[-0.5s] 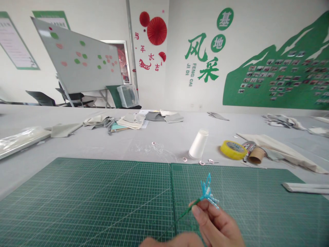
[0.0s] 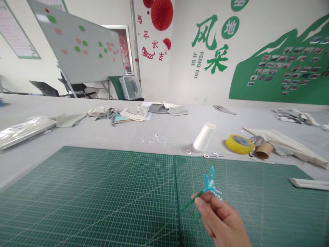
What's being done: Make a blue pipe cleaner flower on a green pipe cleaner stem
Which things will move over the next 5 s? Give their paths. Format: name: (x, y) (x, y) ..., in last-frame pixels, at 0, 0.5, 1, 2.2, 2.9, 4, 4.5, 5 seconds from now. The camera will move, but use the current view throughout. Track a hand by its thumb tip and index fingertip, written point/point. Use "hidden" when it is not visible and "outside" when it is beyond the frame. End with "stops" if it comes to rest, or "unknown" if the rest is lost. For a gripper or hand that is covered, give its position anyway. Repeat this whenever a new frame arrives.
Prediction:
blue flower with green stem: (206, 190) (209, 189) (213, 189) (203, 186) hidden (185, 198) (195, 188) (200, 190)

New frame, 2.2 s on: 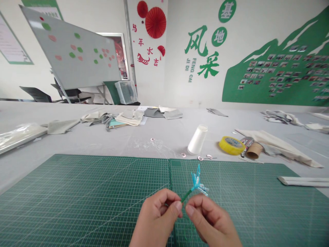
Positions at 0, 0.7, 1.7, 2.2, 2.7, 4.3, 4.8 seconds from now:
blue flower with green stem: (194, 189) hidden (178, 202) (187, 191) (191, 193) (182, 199) (187, 189)
left hand: (183, 203)/(181, 208) outside (152, 203)/(157, 215) (163, 194)/(168, 202) (171, 199)/(172, 210) (157, 201)/(161, 212) (166, 195)/(167, 206)

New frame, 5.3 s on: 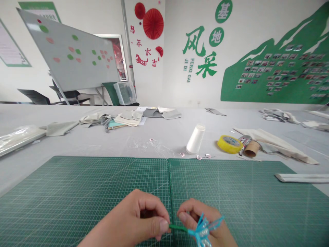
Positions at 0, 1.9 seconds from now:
blue flower with green stem: (195, 233) (191, 194)
left hand: (169, 226)/(169, 234) (167, 200)/(170, 211)
right hand: (178, 217)/(180, 225) (173, 220)/(177, 233)

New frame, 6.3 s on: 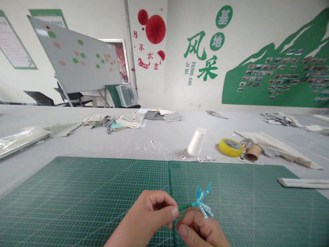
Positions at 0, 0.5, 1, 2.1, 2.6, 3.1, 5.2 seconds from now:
blue flower with green stem: (197, 204) (195, 201) (194, 199) hidden (175, 200) (183, 195) (183, 203)
left hand: (181, 212)/(176, 219) (180, 209)/(174, 209) (178, 208)/(172, 210) (155, 244)/outside (151, 203)/(152, 214) (164, 201)/(162, 209) (157, 207)/(159, 220)

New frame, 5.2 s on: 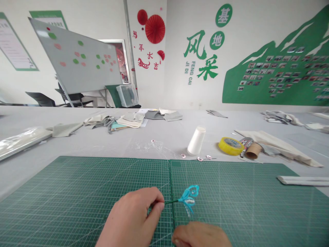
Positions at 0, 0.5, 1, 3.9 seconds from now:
blue flower with green stem: (182, 199) (187, 193) (193, 212) (175, 179)
left hand: (158, 202)/(159, 215) (166, 199)/(165, 207) (168, 214)/(167, 221) (160, 189)/(160, 196)

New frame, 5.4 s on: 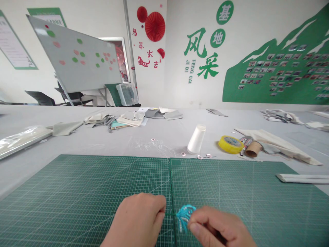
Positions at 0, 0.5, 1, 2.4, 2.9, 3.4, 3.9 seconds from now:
blue flower with green stem: (180, 215) (178, 185) (180, 179) (179, 232) (183, 195) (183, 187) (204, 239)
left hand: (156, 209)/(157, 224) (158, 190)/(158, 202) (164, 188)/(163, 195) (154, 220)/(157, 239) (160, 199)/(162, 213) (164, 195)/(164, 204) (171, 234)/(175, 241)

